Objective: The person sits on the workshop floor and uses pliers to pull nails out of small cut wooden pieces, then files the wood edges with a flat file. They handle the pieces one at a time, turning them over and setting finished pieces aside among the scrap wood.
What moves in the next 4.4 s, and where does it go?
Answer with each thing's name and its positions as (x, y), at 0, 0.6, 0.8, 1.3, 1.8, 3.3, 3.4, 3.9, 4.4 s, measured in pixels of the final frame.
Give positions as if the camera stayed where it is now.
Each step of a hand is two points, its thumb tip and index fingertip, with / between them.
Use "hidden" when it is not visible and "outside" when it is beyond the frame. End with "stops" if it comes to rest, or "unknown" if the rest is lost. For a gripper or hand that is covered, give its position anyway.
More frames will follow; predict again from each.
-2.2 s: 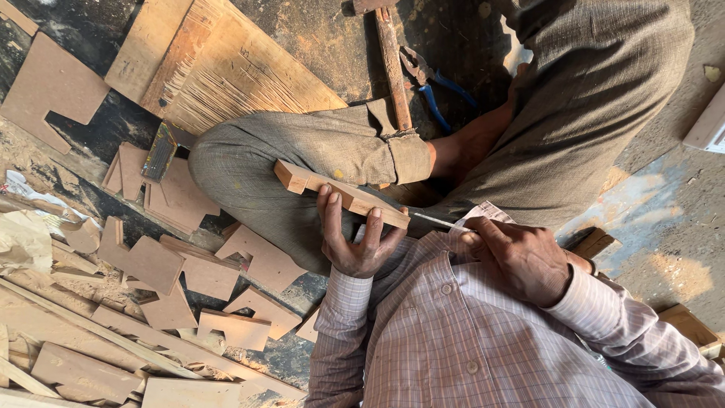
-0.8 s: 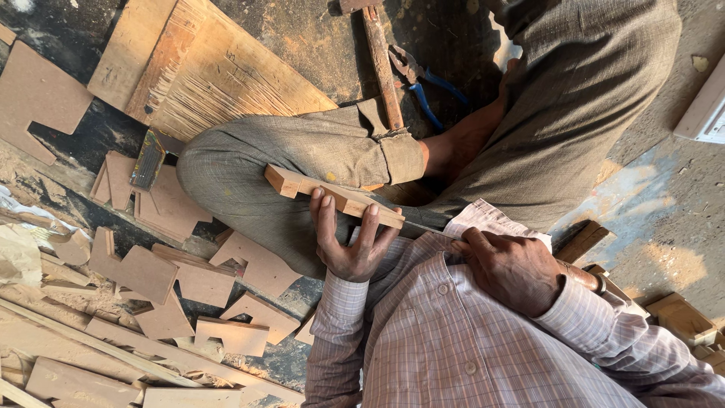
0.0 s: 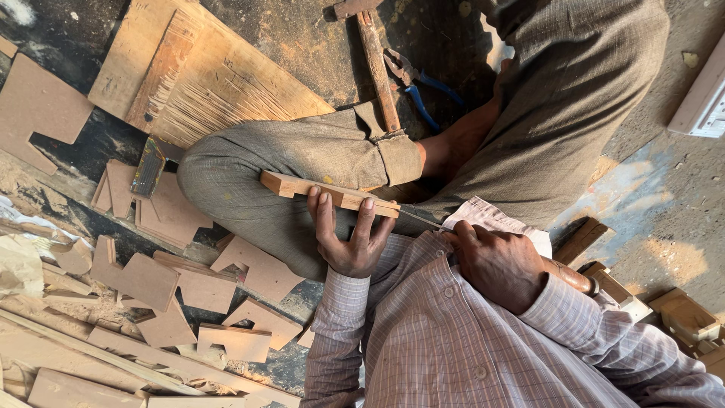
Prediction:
notched brown wooden piece: (330, 198) (327, 199) (327, 200) (328, 197) (327, 197) (316, 214) (317, 211) (307, 196) (304, 191)
notched brown wooden piece: (332, 190) (330, 191) (330, 192) (331, 189) (330, 189) (346, 111) stops
flat chisel with wooden handle: (498, 249) (489, 249) (489, 249) (487, 244) (489, 245) (529, 115) (604, 95) hidden hidden
left hand: (392, 208)/(369, 202) (390, 213)/(367, 202) (387, 210)/(367, 203) (393, 203)/(372, 197) (391, 205)/(372, 194) (346, 253)/(283, 238) (332, 253)/(286, 236) (299, 241)/(277, 218) (278, 237)/(262, 208)
right hand: (451, 251)/(469, 237) (448, 246)/(456, 236) (449, 250)/(457, 234) (448, 248)/(450, 225) (448, 243)/(453, 224) (521, 112)/(509, 98) (593, 97)/(589, 73) (606, 71)/(612, 66) (472, 84)/(485, 57)

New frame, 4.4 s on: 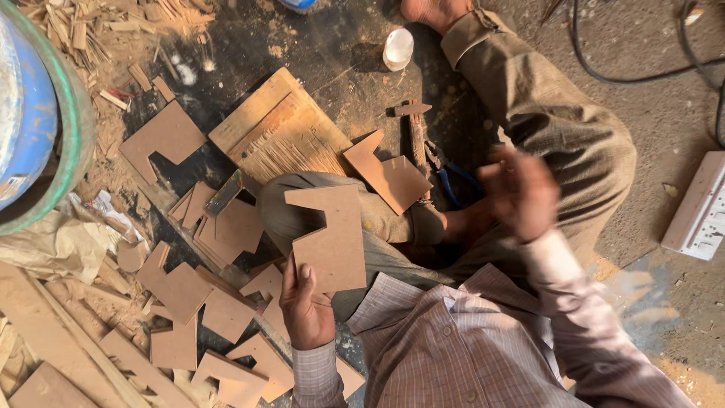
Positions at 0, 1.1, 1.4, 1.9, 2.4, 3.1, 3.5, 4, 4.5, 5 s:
notched brown wooden piece: (338, 238) (315, 132) (322, 136) (334, 136) (345, 139) stops
notched brown wooden piece: (387, 179) (467, 126) (464, 120) stops
hammer with wooden handle: (418, 144) (418, 144) (418, 144) (428, 142) (389, 142) (384, 137) (384, 141) (385, 139) (384, 147) (390, 142)
left hand: (307, 273)/(298, 247) (295, 117)/(292, 106) (317, 149)/(305, 109) (349, 171)/(338, 124) (354, 164)/(346, 130) (356, 175)/(347, 130) (355, 164)/(346, 130) stops
right hand: (491, 176)/(502, 157) (476, 153)/(498, 139) (410, 176)/(437, 157) (427, 169)/(445, 149) (407, 167)/(406, 126) (408, 167)/(405, 127) (405, 165)/(406, 127) (406, 166)/(405, 128) (404, 172)/(399, 135) (409, 165)/(412, 129)

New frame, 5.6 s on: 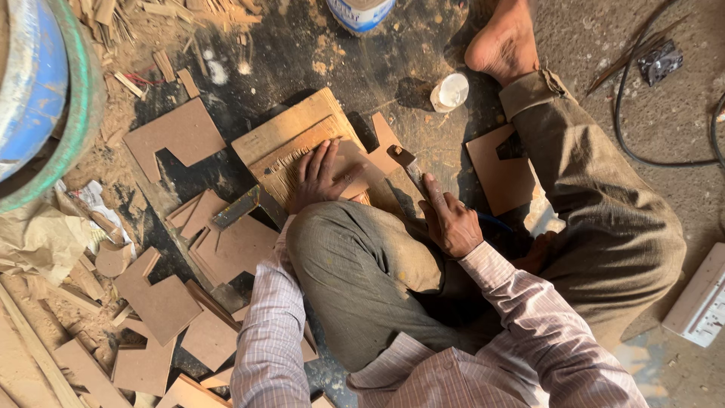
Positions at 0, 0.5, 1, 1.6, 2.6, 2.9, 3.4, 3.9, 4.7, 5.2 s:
notched brown wooden piece: (365, 164) (365, 163) (365, 160) (361, 142) (341, 156) (360, 160) stops
hammer with wooden handle: (424, 188) (424, 188) (423, 185) (463, 190) (447, 191) (433, 191) (415, 188) (418, 188) (410, 188) (417, 190)
left hand: (370, 198)/(368, 160) (367, 195)/(363, 156) (364, 193)/(361, 150) (377, 190)/(332, 149) (347, 177)/(340, 176) (366, 199)/(350, 147) (361, 197)/(356, 150) stops
right hand: (422, 204)/(430, 170) (423, 203)/(428, 170) (422, 204)/(429, 168) (456, 218)/(479, 175) (441, 215)/(463, 174) (428, 215)/(446, 173) (413, 209)/(421, 170) (416, 203)/(426, 168) (410, 208)/(415, 172) (415, 209)/(427, 173)

